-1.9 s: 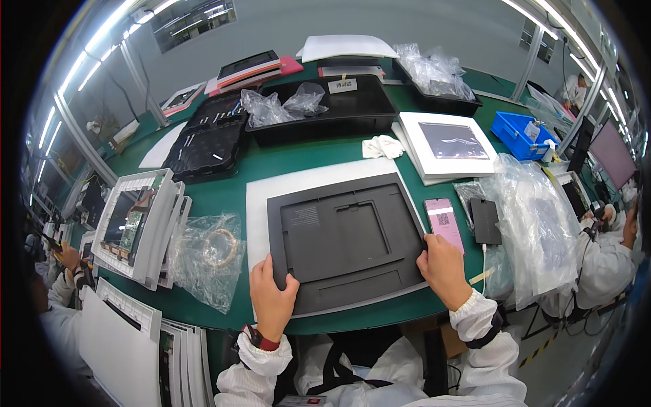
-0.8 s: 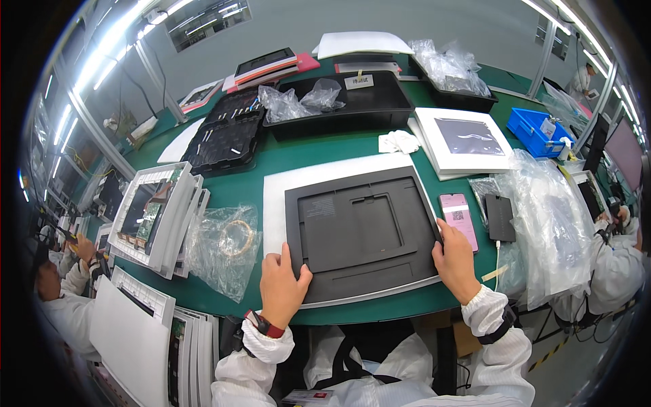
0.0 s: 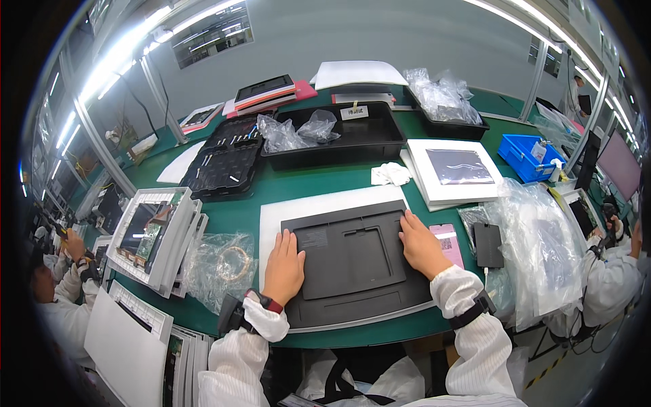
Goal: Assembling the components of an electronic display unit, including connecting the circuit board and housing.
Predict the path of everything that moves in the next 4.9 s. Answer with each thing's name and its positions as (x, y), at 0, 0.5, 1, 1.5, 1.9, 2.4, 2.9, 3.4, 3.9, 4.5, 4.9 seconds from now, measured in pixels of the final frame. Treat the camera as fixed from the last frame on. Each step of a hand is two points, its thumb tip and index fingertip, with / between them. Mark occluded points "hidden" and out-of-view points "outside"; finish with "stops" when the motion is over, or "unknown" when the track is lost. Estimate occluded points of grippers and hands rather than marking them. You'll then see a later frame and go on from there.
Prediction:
display unit with white frame and black back: (354, 265) (347, 265) (352, 262) (347, 264) (340, 272) (341, 276) (346, 276) stops
small black cover plate: hidden hidden hidden hidden hidden hidden (479, 217) (492, 210) (387, 245) (335, 258) (352, 266)
small clear plastic bag: (473, 218) (473, 218) (473, 218) (473, 218) (473, 218) (473, 221) (477, 219) (482, 212) (380, 254) (351, 251) (391, 244)
left hand: (303, 253)/(293, 233) (281, 222)/(270, 229) (282, 208)/(289, 215) (272, 205)/(282, 208) (273, 224)/(280, 225) (267, 226)/(258, 211) (289, 251)/(288, 234) (327, 266)/(323, 248) (320, 249)/(329, 241) (305, 246)/(331, 235) (314, 260)/(325, 250)
right hand: (404, 233)/(405, 217) (411, 236)/(402, 216) (410, 228)/(413, 210) (410, 228)/(413, 230) (407, 242)/(413, 239) (469, 230)/(487, 214) (471, 221)/(492, 199) (498, 204)/(487, 192) (386, 224)/(386, 220) (356, 187)/(345, 213) (437, 176)/(429, 202)

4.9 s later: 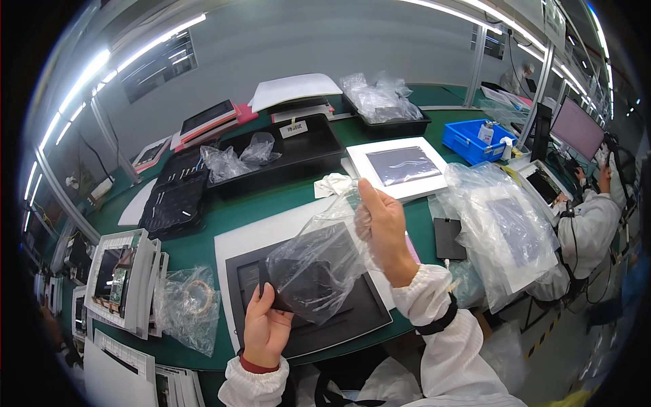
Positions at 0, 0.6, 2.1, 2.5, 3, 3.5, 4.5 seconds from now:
small black cover plate: (300, 285) (269, 295) (288, 267) (304, 292) (310, 279) (305, 282) (315, 283)
small clear plastic bag: (320, 259) (418, 214) (424, 218) stops
left hand: (262, 285)/(271, 274) (242, 293)/(249, 285) (276, 278)/(270, 268) (274, 287)/(298, 275) (299, 324)/(279, 294) (329, 357)/(304, 313) (305, 290)/(296, 267)
right hand: (360, 184)/(358, 211) (434, 214)/(462, 190) (312, 265)/(309, 257) (321, 269)/(307, 252) (310, 260)/(300, 248) (310, 271)/(305, 256) (299, 266)/(299, 232)

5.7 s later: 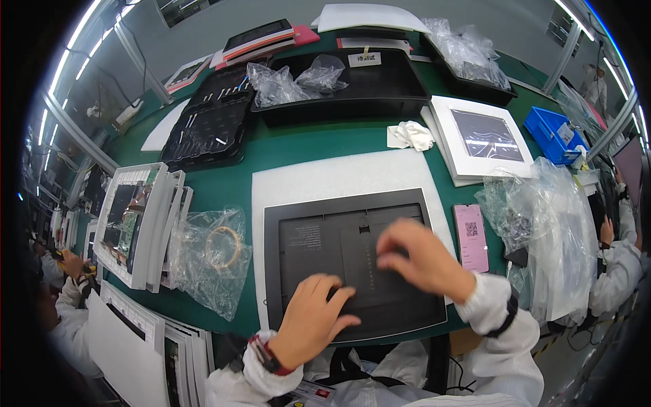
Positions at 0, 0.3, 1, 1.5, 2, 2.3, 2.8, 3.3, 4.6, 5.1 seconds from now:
display unit with white frame and black back: (352, 265) (357, 263) (356, 213) (347, 156) (358, 234) (358, 241) (368, 247) (368, 247) (354, 246) (361, 258)
small clear plastic bag: (506, 207) (506, 207) (506, 207) (506, 207) (506, 207) (506, 207) (506, 207) (400, 252) (199, 232) (199, 232)
left hand: (357, 317)/(351, 289) (332, 348)/(331, 330) (247, 223)/(248, 207) (237, 174)/(244, 166) (274, 217)/(279, 230) (273, 218)/(277, 232) (276, 222)/(272, 224) (362, 264)/(371, 237) (274, 195)/(278, 184) (279, 209)/(283, 190)
right hand: (385, 266)/(392, 252) (400, 337)/(401, 327) (481, 165)/(476, 146) (451, 170)/(447, 157) (436, 219)/(432, 221) (433, 233)/(430, 232) (496, 259)/(500, 234) (402, 294)/(389, 291) (458, 302)/(464, 298) (429, 321)/(455, 283)

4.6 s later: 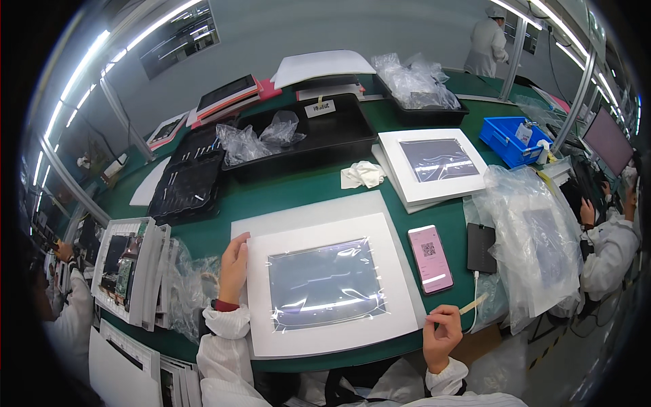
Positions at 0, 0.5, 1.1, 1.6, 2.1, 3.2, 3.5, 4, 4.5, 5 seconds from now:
left hand: (245, 245)/(248, 236) (250, 258)/(253, 241) (252, 255)/(256, 244) (253, 254)/(258, 247) (255, 253)/(258, 248) (252, 251)/(255, 249) (251, 253)/(255, 248) (255, 257)/(259, 251) (255, 255)/(258, 251) (246, 249)/(246, 245)
right hand: (426, 320)/(429, 316) (399, 342)/(417, 303) (401, 339)/(420, 301) (402, 341)/(421, 304) (402, 339)/(419, 307) (408, 329)/(413, 317) (408, 328)/(410, 317) (408, 327)/(411, 317) (409, 327)/(413, 317) (416, 325)/(421, 317)

